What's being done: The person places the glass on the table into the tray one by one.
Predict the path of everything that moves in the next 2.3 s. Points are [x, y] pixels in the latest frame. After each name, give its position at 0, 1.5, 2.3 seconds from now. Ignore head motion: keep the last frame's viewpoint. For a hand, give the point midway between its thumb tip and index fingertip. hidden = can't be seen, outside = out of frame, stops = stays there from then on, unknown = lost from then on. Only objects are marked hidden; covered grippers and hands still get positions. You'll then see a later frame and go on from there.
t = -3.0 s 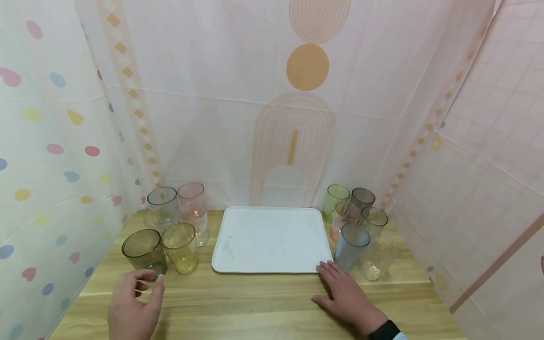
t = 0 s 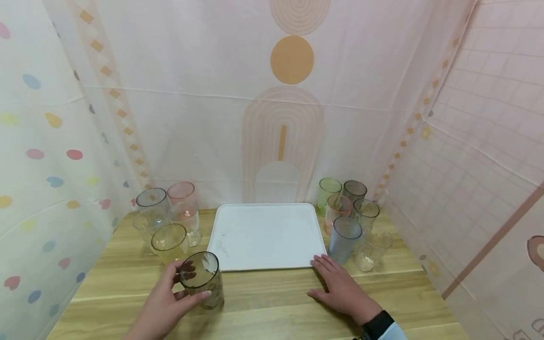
smoky gray glass: [202, 280] [223, 217] [223, 195]
left hand: [191, 273] [209, 211] [209, 189]

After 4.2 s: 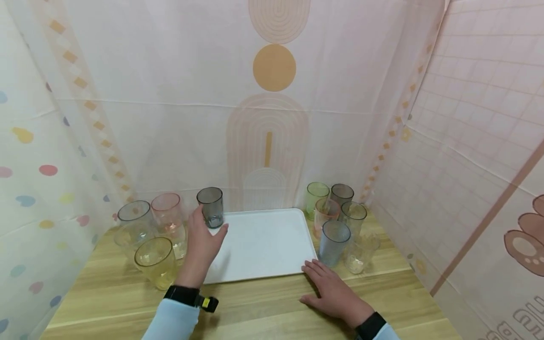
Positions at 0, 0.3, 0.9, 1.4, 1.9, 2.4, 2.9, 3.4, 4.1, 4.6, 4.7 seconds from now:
yellow glass: [157, 263] [157, 263] [157, 263] [157, 263] [157, 262] [157, 264] [173, 259] [197, 244] [207, 227] stops
left hand: [202, 214] [197, 238] [138, 270] [140, 259] [145, 257] [147, 257] [164, 254] [188, 240] [195, 221] stops

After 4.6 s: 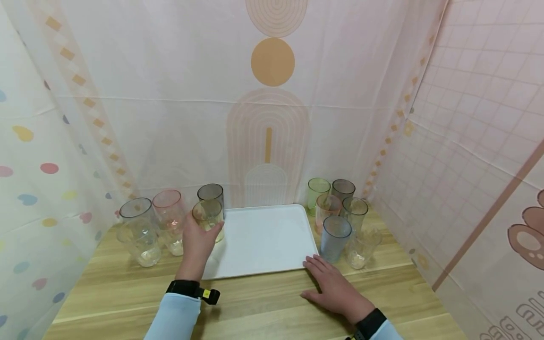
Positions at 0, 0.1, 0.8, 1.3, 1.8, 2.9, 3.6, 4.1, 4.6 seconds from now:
clear faceted glass: [141, 244] [141, 244] [141, 244] [141, 244] [141, 244] [140, 244] [140, 246] [149, 255] [177, 256]
left hand: [196, 215] [196, 215] [197, 216] [198, 220] [188, 240] [126, 242] [129, 241] [144, 253] [170, 252]

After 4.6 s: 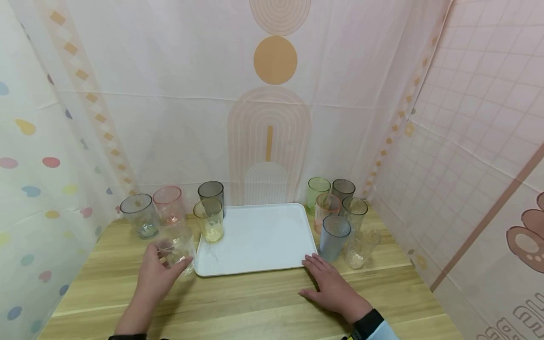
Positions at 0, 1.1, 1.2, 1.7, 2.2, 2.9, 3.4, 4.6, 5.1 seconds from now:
clear faceted glass: [177, 252] [203, 241] stops
left hand: [170, 249] [193, 240] [194, 241] [194, 242] [195, 243] [190, 257] [194, 259] stops

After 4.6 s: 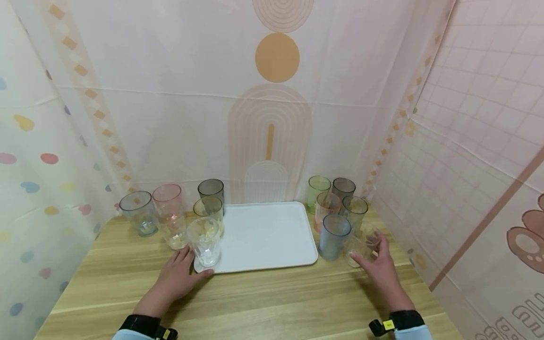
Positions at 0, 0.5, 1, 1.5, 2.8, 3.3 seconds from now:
clear glass: [363, 246] [360, 255] [332, 265] [287, 256] [240, 205] [239, 195]
right hand: [350, 240] [349, 246] [320, 257] [276, 250] [230, 199] [228, 190]

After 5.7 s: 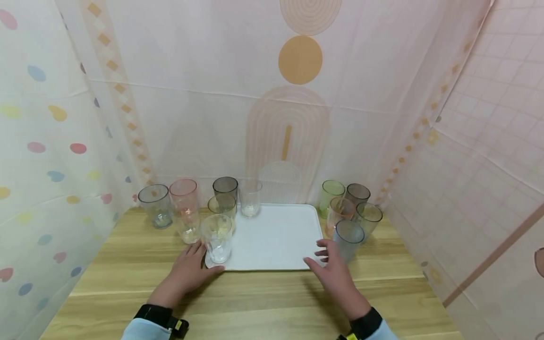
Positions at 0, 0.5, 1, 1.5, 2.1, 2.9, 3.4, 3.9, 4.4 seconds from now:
blue textured glass: [348, 241] [348, 241] [346, 243] [346, 243] [310, 243] [262, 223] [253, 215] stops
right hand: [298, 247] [342, 246] [334, 237] [331, 237] [298, 236] [249, 217] [241, 209] stops

